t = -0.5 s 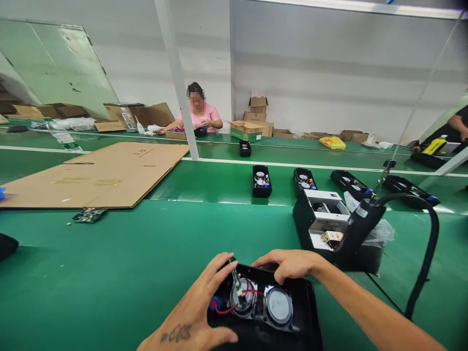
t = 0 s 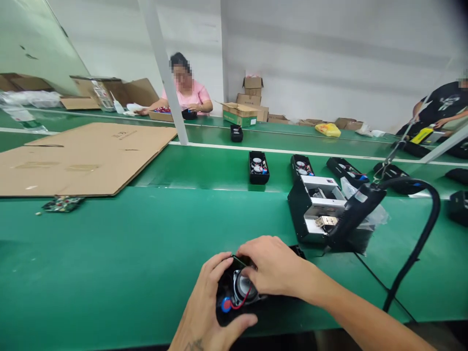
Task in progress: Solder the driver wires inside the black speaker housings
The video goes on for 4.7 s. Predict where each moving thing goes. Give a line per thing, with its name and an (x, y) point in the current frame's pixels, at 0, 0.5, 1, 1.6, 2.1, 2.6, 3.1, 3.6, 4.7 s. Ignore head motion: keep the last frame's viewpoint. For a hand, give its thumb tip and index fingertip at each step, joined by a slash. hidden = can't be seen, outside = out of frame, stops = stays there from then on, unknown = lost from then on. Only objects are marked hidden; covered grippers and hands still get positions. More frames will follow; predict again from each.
black speaker housing with two drivers: (260, 288) (262, 279) (268, 283) (268, 280) (265, 263) (266, 263) (267, 262) (272, 266) (267, 260)
left hand: (245, 309)/(233, 260) (241, 291)/(253, 285) (248, 316)/(253, 306) (252, 316)/(253, 300) (254, 297)/(242, 287) (254, 295)/(243, 286) (254, 292)/(244, 285) (252, 303)/(251, 293) (252, 283)/(244, 278)
right hand: (247, 269)/(240, 267) (280, 284)/(260, 290) (278, 311)/(257, 322) (273, 316)/(256, 311) (260, 287)/(250, 276) (256, 284)/(247, 271) (258, 282)/(252, 274) (263, 300)/(252, 282) (256, 274)/(253, 266)

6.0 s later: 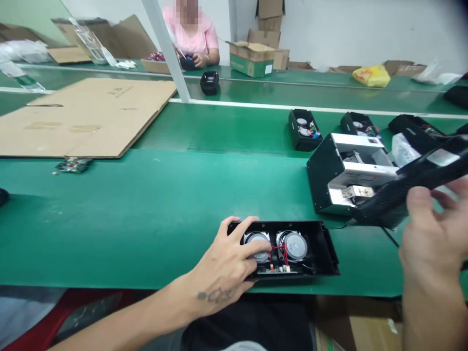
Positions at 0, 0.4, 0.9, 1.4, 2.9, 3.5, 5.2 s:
black corded electric screwdriver: hidden (426, 186) outside outside (416, 295) outside hidden
left hand: (258, 280)/(251, 272) (257, 277)/(250, 271) (261, 278)/(251, 269) (261, 278)/(251, 269) (261, 280)/(252, 273) (268, 278)/(259, 266) (267, 272)/(271, 258)

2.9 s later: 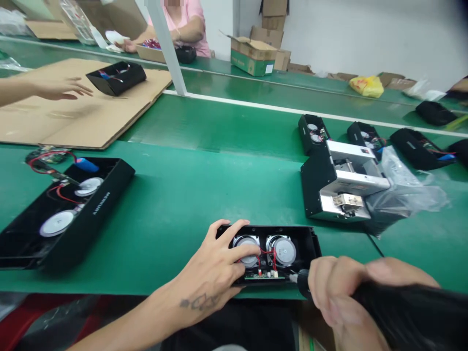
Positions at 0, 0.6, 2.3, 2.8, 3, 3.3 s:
left hand: (247, 287)/(238, 279) (254, 284)/(245, 272) (254, 278)/(258, 264) (252, 285)/(254, 275) (253, 284)/(255, 272) (250, 273)/(243, 266)
right hand: (381, 308)/(409, 263) (403, 170)/(428, 171) unknown

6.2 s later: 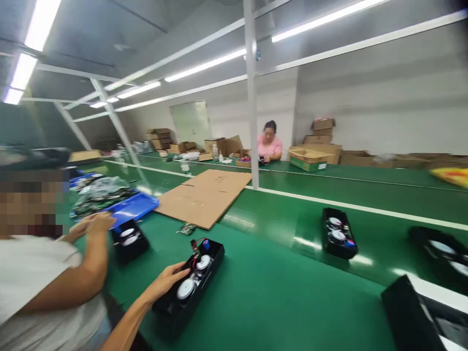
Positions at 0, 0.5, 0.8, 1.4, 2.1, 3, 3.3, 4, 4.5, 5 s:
black speaker housing with two drivers: (192, 280) (301, 343) outside (316, 349) outside outside outside outside outside (329, 349)

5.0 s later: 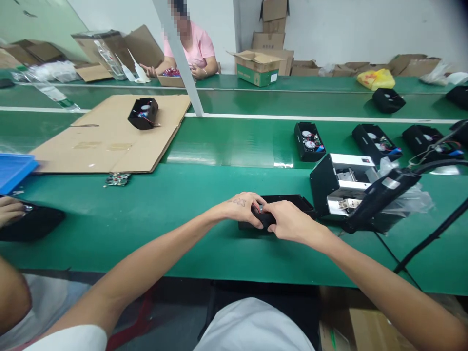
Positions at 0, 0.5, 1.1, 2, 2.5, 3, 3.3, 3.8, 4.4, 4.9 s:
black speaker housing with two drivers: (276, 214) (277, 211) (276, 214) (284, 228) stops
black corded electric screwdriver: (380, 198) (380, 198) (380, 198) (401, 210) (446, 186) outside (417, 238) (389, 242) (364, 245) (443, 187)
left hand: (264, 230)/(264, 218) (263, 228)/(265, 214) (263, 229)/(263, 218) (272, 247)/(267, 242) (267, 242)/(266, 240) (272, 246)/(267, 242) (272, 246)/(268, 242) (273, 246)/(269, 242) (276, 244)/(269, 242) (272, 229)/(272, 241)
right hand: (272, 227)/(262, 218) (268, 225)/(261, 215) (268, 227)/(261, 220) (365, 208)/(374, 207) (385, 176)/(398, 181) (402, 224)/(421, 214) (345, 226)/(358, 217) unknown

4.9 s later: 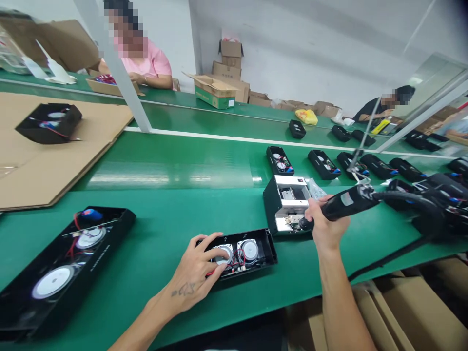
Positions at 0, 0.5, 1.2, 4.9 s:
black speaker housing with two drivers: (238, 255) (238, 255) (238, 255) (235, 155)
black corded electric screwdriver: (340, 206) (362, 218) (342, 237) (312, 217)
left hand: (224, 263)/(225, 276) (232, 284)/(221, 279) (227, 288)/(219, 281) unknown
right hand: (309, 199)/(319, 202) (332, 207)/(343, 203) (307, 235)/(309, 226) (285, 217)/(275, 217)

